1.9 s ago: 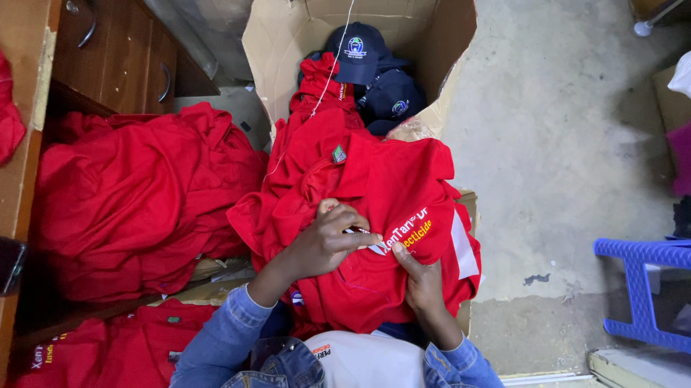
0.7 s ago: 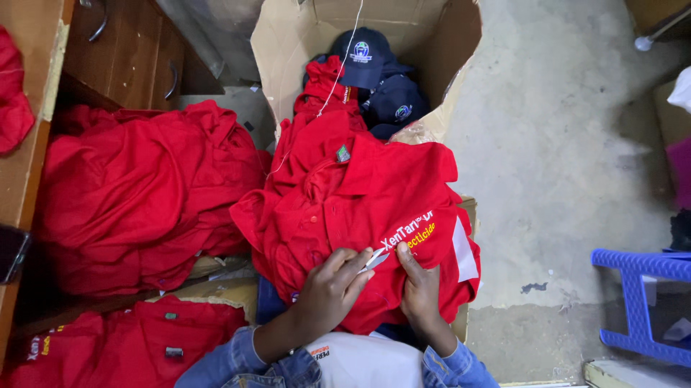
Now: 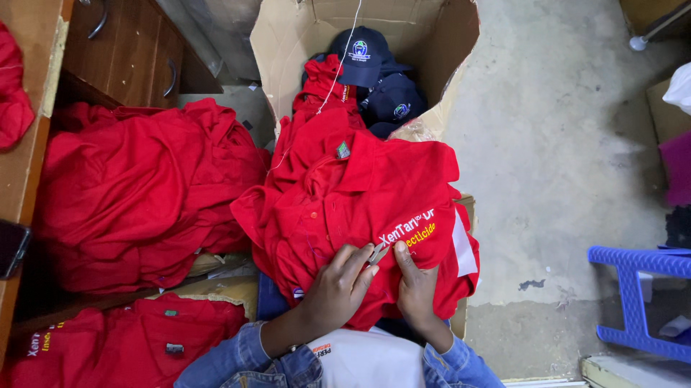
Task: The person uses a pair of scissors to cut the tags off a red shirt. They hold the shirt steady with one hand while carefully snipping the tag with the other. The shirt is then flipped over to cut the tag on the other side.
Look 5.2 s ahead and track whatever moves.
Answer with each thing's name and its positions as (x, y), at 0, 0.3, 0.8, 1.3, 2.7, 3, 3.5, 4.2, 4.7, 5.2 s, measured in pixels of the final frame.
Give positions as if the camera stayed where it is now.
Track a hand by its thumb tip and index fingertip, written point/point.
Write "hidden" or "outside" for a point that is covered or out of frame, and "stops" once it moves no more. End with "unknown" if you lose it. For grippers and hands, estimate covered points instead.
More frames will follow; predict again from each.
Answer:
small metal thread snips: (374, 258) (375, 257) (375, 257) (377, 255) (375, 241) (375, 242) (377, 243) (377, 247) stops
left hand: (375, 270)/(372, 247) (379, 271)/(378, 247) (377, 271)/(372, 246) (378, 267)/(375, 245) (367, 241)/(382, 234) (366, 244)/(381, 236) (369, 242)/(383, 236) (374, 250)/(382, 235) stops
right hand: (400, 243)/(408, 225) (400, 245)/(409, 227) (401, 243)/(414, 222) (400, 244)/(416, 224) stops

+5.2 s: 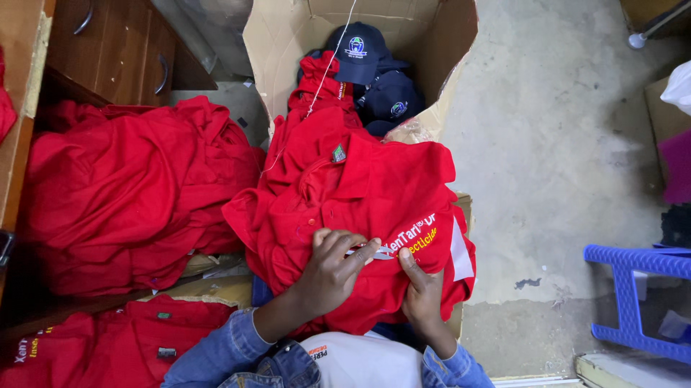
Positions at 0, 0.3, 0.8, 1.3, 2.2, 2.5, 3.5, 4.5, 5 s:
small metal thread snips: (373, 253) (372, 250) (373, 249) (373, 249) (373, 244) (379, 245) (376, 244) stops

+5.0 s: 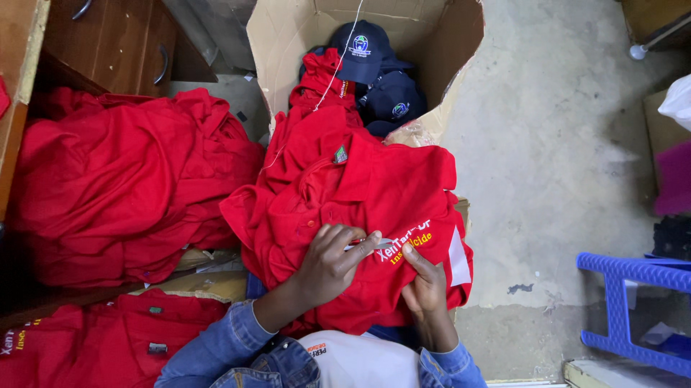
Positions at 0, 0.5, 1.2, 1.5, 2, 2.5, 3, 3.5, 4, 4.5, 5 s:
small metal thread snips: (375, 244) (373, 243) (374, 246) (370, 240) (379, 219) (374, 220) (382, 219) stops
left hand: (368, 249)/(379, 239) (368, 251)/(378, 237) (369, 251)/(380, 242) (366, 248)/(375, 228) (373, 226)/(387, 217) (377, 230)/(382, 216) (387, 232)/(392, 218) (387, 231)/(393, 218) (388, 231)/(387, 224) stops
right hand: (406, 247)/(409, 229) (407, 249)/(408, 228) (403, 251)/(404, 229) (406, 248)/(411, 226) (407, 245)/(420, 220) (418, 224)/(409, 215) (411, 223)/(419, 209) (409, 225)/(420, 209) stops

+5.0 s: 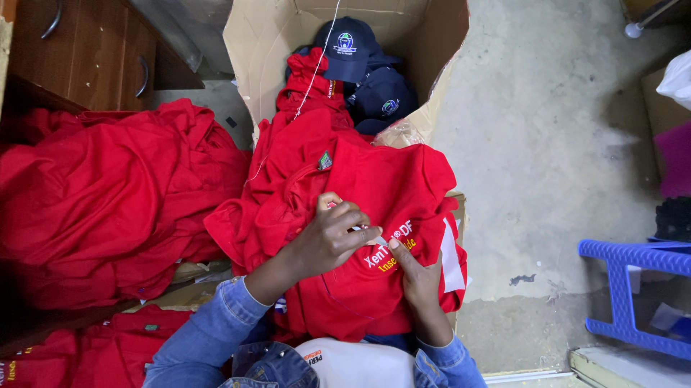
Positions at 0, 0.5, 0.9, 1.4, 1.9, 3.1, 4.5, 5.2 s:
small metal thread snips: (370, 235) (371, 235) (379, 239) (381, 240) (382, 240) (378, 240) (384, 222) (385, 223)
left hand: (374, 240)/(374, 235) (377, 246)/(381, 230) (381, 246)/(383, 231) (382, 248)/(383, 234) (381, 248)/(383, 238) (377, 241)/(379, 233) (381, 229)/(390, 220) (382, 227)/(392, 218)
right hand: (394, 240)/(405, 218) (421, 232)/(418, 216) (414, 235)/(418, 218) (412, 235)/(417, 220) (411, 234)/(415, 220) (402, 242)/(411, 221) (397, 242)/(408, 222) (396, 244)/(407, 221)

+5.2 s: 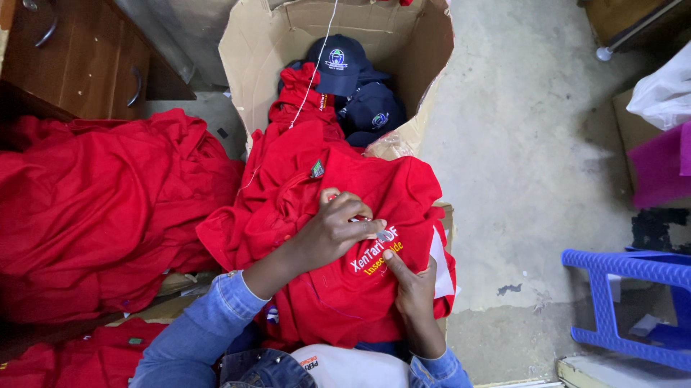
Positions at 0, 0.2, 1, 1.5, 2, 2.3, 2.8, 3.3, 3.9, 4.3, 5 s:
small metal thread snips: (376, 230) (375, 229) (376, 233) (377, 231) (374, 232) (375, 233) (378, 235) (375, 234) (375, 258) stops
left hand: (373, 233)/(383, 225) (374, 235)/(381, 220) (377, 241)/(384, 232) (375, 238)/(382, 228) (375, 240)/(380, 230) (376, 240)/(383, 231) (376, 242)/(384, 236) (374, 243)/(382, 232) (379, 264)/(388, 248) stops
right hand: (387, 251)/(397, 228) (386, 250)/(405, 224) (400, 240)/(411, 223) (398, 241)/(405, 226) (403, 240)/(411, 227) (399, 241)/(408, 226) (399, 244)/(411, 227) (406, 240)/(411, 230) (412, 241)/(411, 238) (411, 242)/(411, 240) (406, 244)/(408, 243)

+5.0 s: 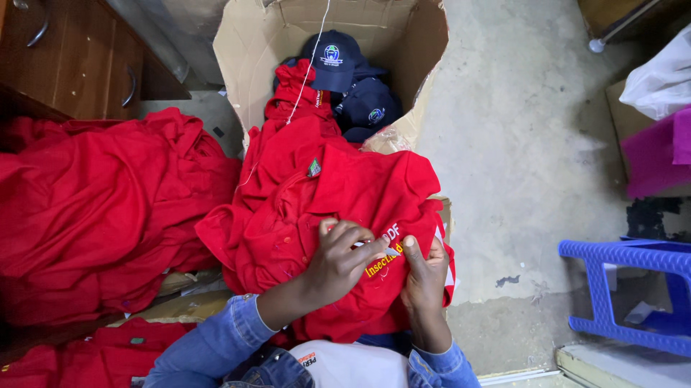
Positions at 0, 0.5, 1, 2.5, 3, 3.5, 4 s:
left hand: (384, 253)/(387, 243) (383, 251)/(386, 240) (375, 247)/(381, 230) (378, 257)/(386, 241) (379, 256)/(386, 242) (377, 254)/(383, 244) (377, 253)/(380, 244)
right hand: (406, 234)/(408, 233) (410, 236)/(427, 236) (415, 231)/(422, 232) (400, 236)/(422, 234) (399, 238)/(420, 234) (395, 235)/(418, 232) (399, 238)/(418, 238)

